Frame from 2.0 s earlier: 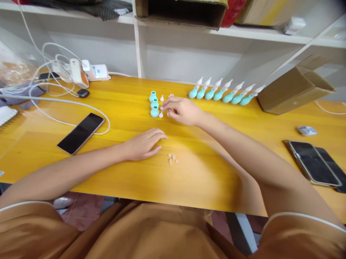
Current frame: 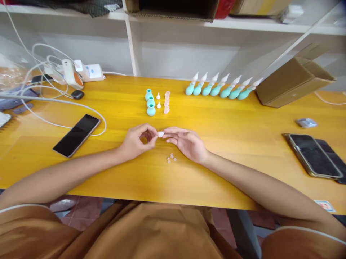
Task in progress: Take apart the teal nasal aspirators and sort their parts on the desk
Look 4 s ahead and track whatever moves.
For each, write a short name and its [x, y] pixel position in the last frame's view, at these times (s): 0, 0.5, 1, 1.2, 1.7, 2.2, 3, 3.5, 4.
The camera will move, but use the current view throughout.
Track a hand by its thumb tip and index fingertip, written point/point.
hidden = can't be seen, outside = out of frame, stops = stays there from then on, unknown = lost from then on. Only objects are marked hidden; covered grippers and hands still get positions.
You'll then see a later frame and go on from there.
white nozzle tip: [161, 134] [160, 133] [159, 133] [160, 133] [161, 133] [161, 134] [162, 134] [162, 134] [167, 128]
left hand: [157, 138]/[157, 137] [157, 138]/[156, 136] [157, 137]/[154, 133] [160, 137]/[156, 134] [162, 135]/[157, 133] [162, 135]/[157, 133] [161, 133]/[155, 129] [161, 135]/[155, 131] [160, 139]/[159, 139]
right hand: [177, 134]/[166, 132] [177, 134]/[165, 131] [177, 135]/[165, 131] [178, 134]/[166, 131] [179, 131]/[167, 132] [179, 133]/[166, 132] [178, 132]/[168, 133] [179, 133]/[168, 133] [183, 126]/[174, 127]

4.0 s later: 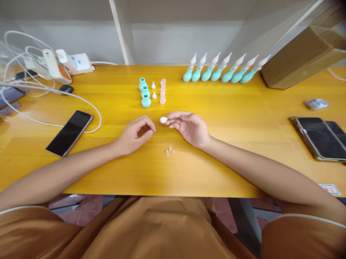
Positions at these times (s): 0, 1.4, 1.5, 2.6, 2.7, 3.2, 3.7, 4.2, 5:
clear plastic chamber: [163, 100] [163, 100] [163, 100] [167, 102] [169, 103] [172, 123] [171, 124] [172, 121] [172, 124]
small clear ring: [167, 152] [167, 152] [167, 152] [167, 152] [167, 152] [167, 152] [167, 152] [166, 151] [162, 144]
left hand: [155, 133]/[154, 133] [158, 148]/[163, 150] [158, 148]/[163, 150] [158, 147]/[162, 149] [158, 146]/[162, 149] [158, 152]/[167, 152] [160, 153]/[163, 152] [160, 153]/[167, 154] [161, 151]/[163, 153]
right hand: [180, 116]/[170, 119] [167, 131]/[158, 129] [169, 126]/[160, 126] [166, 105]/[164, 99] [167, 107]/[166, 103] [170, 116]/[169, 119] [175, 124]/[171, 121] [176, 122]/[174, 118] [176, 130]/[172, 121]

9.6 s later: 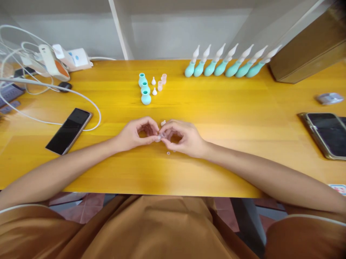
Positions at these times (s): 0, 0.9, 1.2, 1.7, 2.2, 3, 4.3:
clear plastic chamber: [161, 136] [161, 136] [162, 134] [158, 133] [154, 124] [156, 123] [156, 127]
left hand: [160, 140]/[157, 133] [161, 140]/[156, 133] [160, 139]/[157, 132] [158, 138]/[156, 133] [155, 129]/[151, 124] [157, 129]/[156, 125] [160, 134]/[155, 132]
right hand: [161, 141]/[161, 136] [162, 141]/[161, 137] [163, 139]/[161, 129] [178, 118]/[174, 122] [170, 126]/[159, 128] [172, 133]/[160, 116] [172, 137]/[155, 124]

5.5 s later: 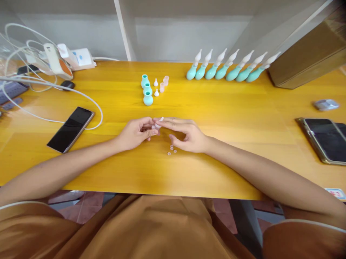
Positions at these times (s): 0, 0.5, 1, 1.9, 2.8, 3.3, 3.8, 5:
white nozzle tip: [161, 120] [161, 123] [161, 121] [159, 126] [164, 121] [171, 113] [177, 107] [170, 114]
clear plastic chamber: [156, 127] [156, 130] [155, 124] [155, 128] [159, 125] [168, 117] [171, 111] [165, 119]
teal aspirator bulb: [148, 99] [148, 99] [148, 99] [148, 99] [148, 99] [148, 96] [152, 117] [157, 125]
left hand: [162, 132]/[157, 130] [162, 135]/[155, 132] [162, 129]/[158, 124] [159, 133]/[151, 129] [159, 130]/[155, 122] [147, 117]/[152, 102] [149, 124]/[155, 122] [153, 134]/[160, 132]
right hand: [171, 135]/[155, 123] [173, 138]/[155, 127] [175, 129]/[160, 117] [173, 137]/[156, 123] [176, 128]/[161, 115] [178, 121]/[165, 108] [180, 117]/[173, 102] [178, 123]/[165, 109]

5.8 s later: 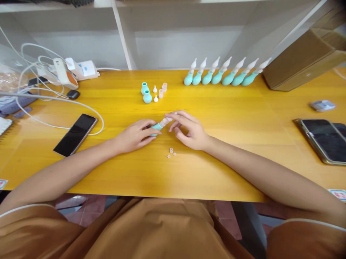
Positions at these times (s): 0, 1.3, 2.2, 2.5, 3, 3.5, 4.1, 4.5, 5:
white nozzle tip: [169, 119] [170, 122] [170, 125] [170, 126] [172, 122] hidden hidden hidden [171, 128]
clear plastic chamber: [164, 122] [164, 123] [165, 130] [165, 127] [166, 125] [166, 130] stops
teal aspirator bulb: [156, 129] [155, 130] [156, 134] [156, 132] [157, 133] [157, 136] stops
left hand: [154, 137]/[160, 134] [156, 139]/[160, 122] [155, 141]/[162, 129] [156, 140]/[161, 127] [159, 142]/[162, 124] [160, 147]/[161, 131] [159, 147]/[159, 134] stops
right hand: [175, 129]/[164, 117] [176, 131]/[165, 119] [174, 138]/[161, 129] [170, 139]/[162, 125] [170, 133]/[161, 116] [167, 142]/[161, 129] [168, 141]/[162, 131] [166, 142]/[162, 129] [163, 143]/[160, 123]

